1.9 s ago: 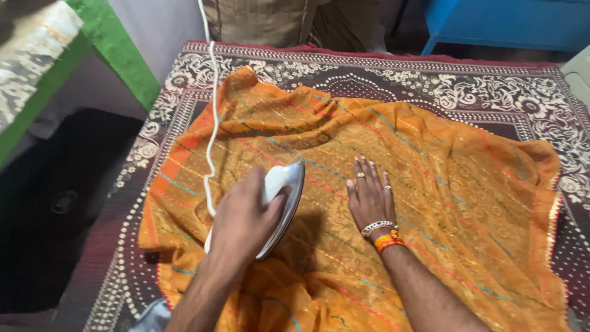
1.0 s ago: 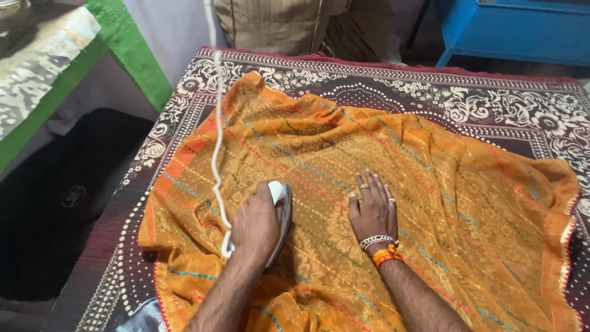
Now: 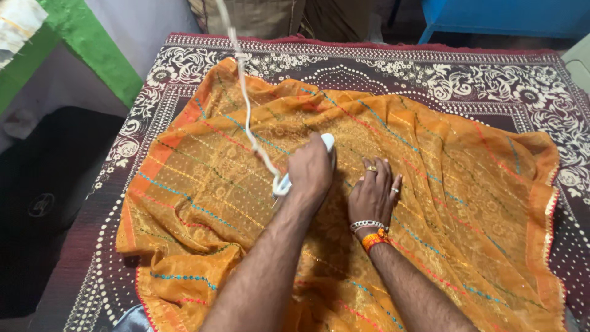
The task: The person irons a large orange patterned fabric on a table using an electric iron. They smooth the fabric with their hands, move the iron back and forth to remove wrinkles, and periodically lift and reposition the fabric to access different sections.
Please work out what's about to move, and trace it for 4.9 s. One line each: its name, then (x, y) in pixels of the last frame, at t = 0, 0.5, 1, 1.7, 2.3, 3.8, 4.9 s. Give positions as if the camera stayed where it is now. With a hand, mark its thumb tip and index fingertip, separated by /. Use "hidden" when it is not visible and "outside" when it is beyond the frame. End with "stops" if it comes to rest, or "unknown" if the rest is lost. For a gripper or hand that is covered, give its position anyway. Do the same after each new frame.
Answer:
white electric iron: (308, 172) (318, 203) (344, 220) (356, 225) (380, 201) (416, 234) (366, 175)
left hand: (325, 147)/(317, 145) (331, 180)/(324, 179) (360, 202)/(354, 195) (377, 205)/(367, 196) (402, 182)/(394, 178) (440, 219)/(434, 213) (385, 151)/(377, 149)
right hand: (363, 180)/(367, 161) (398, 186)/(399, 167) (473, 180)/(480, 164) (439, 201)/(455, 170) (452, 194)/(462, 169) (482, 194)/(481, 172) (460, 190)/(473, 175)

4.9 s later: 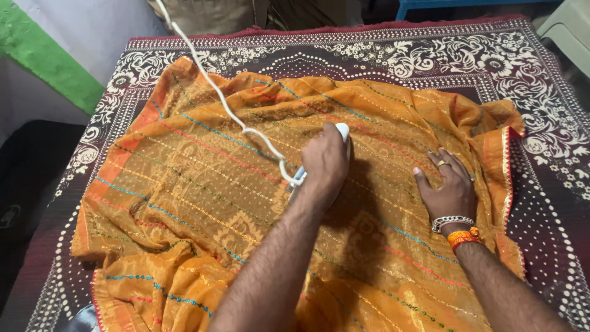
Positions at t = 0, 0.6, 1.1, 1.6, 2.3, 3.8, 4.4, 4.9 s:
white electric iron: (323, 162) (333, 190) (353, 203) (382, 203) (403, 212) (463, 190) (480, 182) (504, 191)
orange patterned fabric: (300, 201) (300, 201) (297, 199) (302, 199) (307, 201) (306, 191) (315, 190) (313, 192)
left hand: (339, 137)/(332, 136) (355, 168)/(344, 166) (375, 186)/(363, 180) (403, 184)/(397, 179) (432, 194)/(420, 188) (497, 172)/(485, 165) (517, 165)/(502, 157) (545, 178)/(528, 169)
right hand: (417, 171)/(431, 156) (417, 171)/(429, 155) (482, 173)/(540, 173) (526, 167)/(551, 168) (513, 191)/(562, 170) (538, 187)/(561, 183) (552, 189)/(575, 177) outside

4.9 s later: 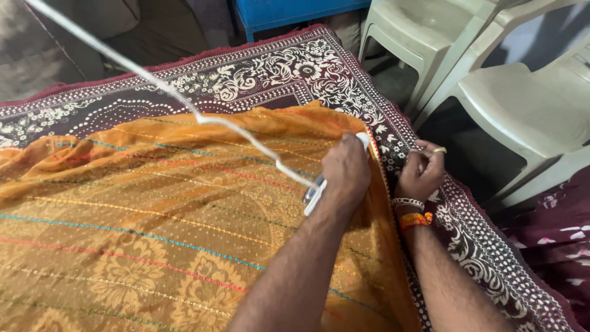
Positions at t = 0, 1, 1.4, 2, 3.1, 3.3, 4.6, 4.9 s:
white electric iron: (339, 173) (316, 220) (168, 266) outside outside outside outside outside
left hand: (363, 151)/(350, 147) (344, 205)/(332, 191) (184, 240)/(164, 233) outside outside outside outside outside
right hand: (416, 148)/(418, 144) (418, 140)/(411, 138) (285, 179)/(306, 158) (141, 260)/(160, 221) (51, 281)/(71, 240) (68, 273)/(90, 235) (75, 274)/(93, 235) (78, 274)/(94, 236)

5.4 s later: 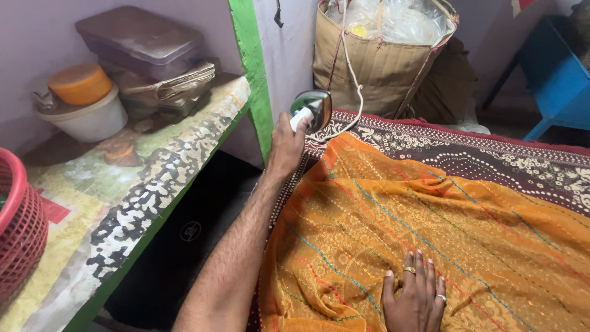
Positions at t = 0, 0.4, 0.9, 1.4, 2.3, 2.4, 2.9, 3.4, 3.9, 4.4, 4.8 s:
white electric iron: (310, 114) (315, 140) (310, 132) (309, 129) (311, 134) stops
orange patterned fabric: (426, 256) (426, 256) (426, 256) (426, 256) (426, 256) (475, 308) outside outside outside outside outside
left hand: (302, 119)/(293, 124) (302, 137)/(298, 143) (302, 127)/(296, 134) (317, 130)/(290, 129) (299, 295)/(276, 258) (300, 309)/(272, 267) (318, 319)/(283, 275) outside/(328, 330) outside outside outside
right hand: (390, 274)/(414, 253) (391, 273)/(414, 252) (391, 274)/(414, 251) (390, 274)/(412, 250) outside/(437, 311) outside/(439, 329) outside outside outside outside outside

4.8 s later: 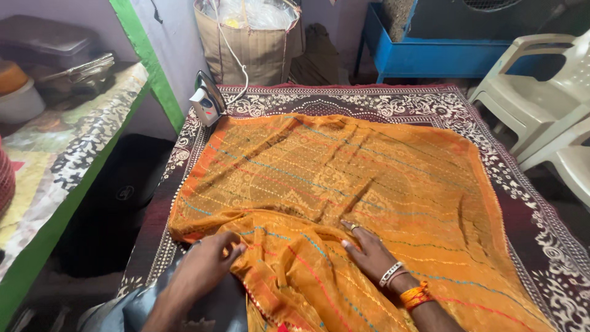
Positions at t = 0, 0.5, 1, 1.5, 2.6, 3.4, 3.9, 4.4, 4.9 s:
orange patterned fabric: (341, 215) (345, 203) (334, 193) (337, 192) (337, 204) (345, 204) (359, 205) (366, 207) (383, 216)
left hand: (244, 249)/(236, 247) (228, 164)/(234, 154) (235, 156)/(234, 155) (220, 139)/(219, 138) (212, 139)/(207, 139) (197, 136)/(194, 133) (194, 174)/(198, 158) (140, 127)/(145, 122) (122, 117)/(121, 112)
right hand: (344, 243)/(345, 222) (427, 191)/(420, 177) (413, 175)/(419, 170) (443, 168)/(447, 166) (447, 185)/(448, 177) (485, 176)/(505, 170) (505, 179)/(500, 168) (551, 175)/(556, 168) outside

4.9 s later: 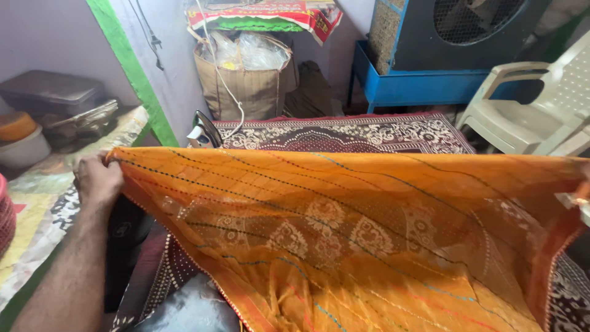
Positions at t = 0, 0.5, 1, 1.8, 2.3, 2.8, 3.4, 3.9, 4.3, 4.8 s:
orange patterned fabric: (360, 238) (332, 256) (349, 275) (337, 232) (351, 208) (336, 182) (333, 190) (320, 207) (318, 212) (311, 219)
left hand: (113, 160)/(112, 155) (164, 153)/(158, 150) (227, 190)/(223, 189) (184, 173)/(184, 170) (234, 144)/(229, 138) (250, 135)/(234, 118) (269, 229)/(242, 223) (203, 228)/(202, 225) (218, 233)/(205, 234) (163, 246)/(154, 230)
right hand: (535, 168)/(534, 162) (442, 189)/(440, 179) (414, 179)/(411, 177) (482, 162)/(483, 151) (446, 138)/(439, 135) (414, 140)/(422, 137) (311, 262)/(313, 254) (227, 256)/(230, 244) (264, 248)/(272, 236) (381, 273)/(393, 263)

